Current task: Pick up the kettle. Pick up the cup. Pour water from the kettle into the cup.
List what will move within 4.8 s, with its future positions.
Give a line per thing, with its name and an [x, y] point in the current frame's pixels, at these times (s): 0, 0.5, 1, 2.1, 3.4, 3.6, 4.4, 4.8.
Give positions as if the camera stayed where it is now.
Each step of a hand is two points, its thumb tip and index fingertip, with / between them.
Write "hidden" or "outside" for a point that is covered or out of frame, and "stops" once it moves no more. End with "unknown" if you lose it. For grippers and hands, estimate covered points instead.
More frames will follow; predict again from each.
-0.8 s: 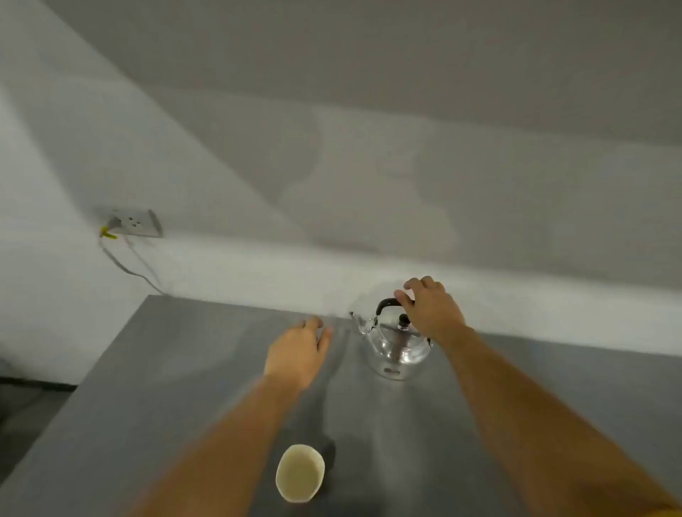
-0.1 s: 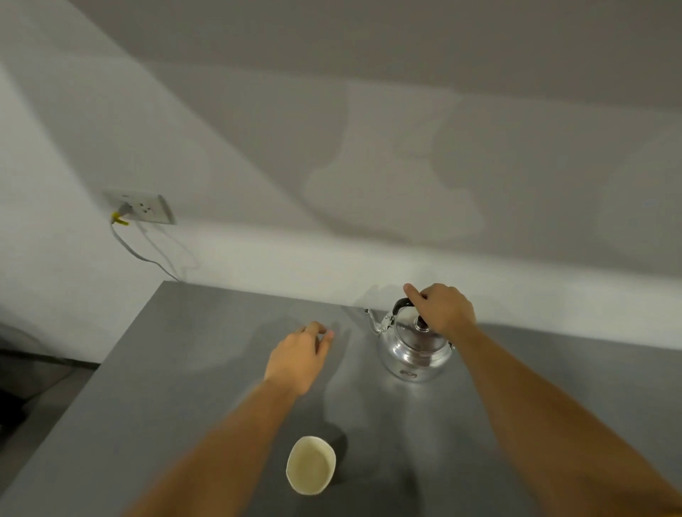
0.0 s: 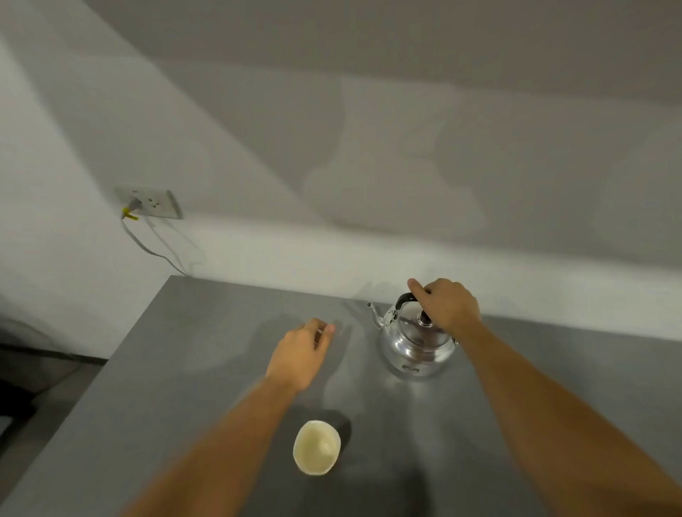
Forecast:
silver metal kettle: [416, 339] [430, 423] [415, 514] [417, 502] [428, 480] [427, 479] [429, 473] [430, 473]
cream paper cup: [317, 448] [317, 448] [320, 449] [328, 444] [330, 443] stops
left hand: [330, 325]/[325, 332] [317, 434]/[307, 411] [338, 492]/[323, 442] [343, 484]/[327, 442] stops
right hand: [413, 282]/[428, 315] [427, 341]/[457, 389] [400, 420]/[442, 473] [348, 420]/[378, 441] [340, 409]/[363, 430] [338, 410]/[360, 431] stops

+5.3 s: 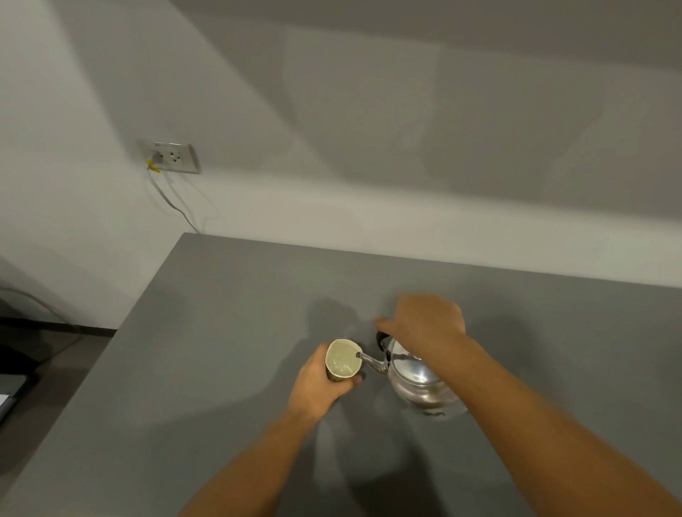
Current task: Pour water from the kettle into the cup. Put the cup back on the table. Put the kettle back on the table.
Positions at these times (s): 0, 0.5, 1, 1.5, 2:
silver metal kettle: [425, 375] [446, 361] [436, 321] [426, 261] [423, 259]
cream paper cup: [344, 360] [351, 342] [336, 366] stops
left hand: [364, 381]/[347, 353] [374, 347]/[358, 328] [348, 307]/[345, 307] [353, 282]/[350, 287] [350, 282]/[347, 287]
right hand: [382, 316]/[407, 326] [421, 299]/[452, 323] [435, 265]/[473, 287] [436, 222]/[444, 240] [427, 215]/[436, 233]

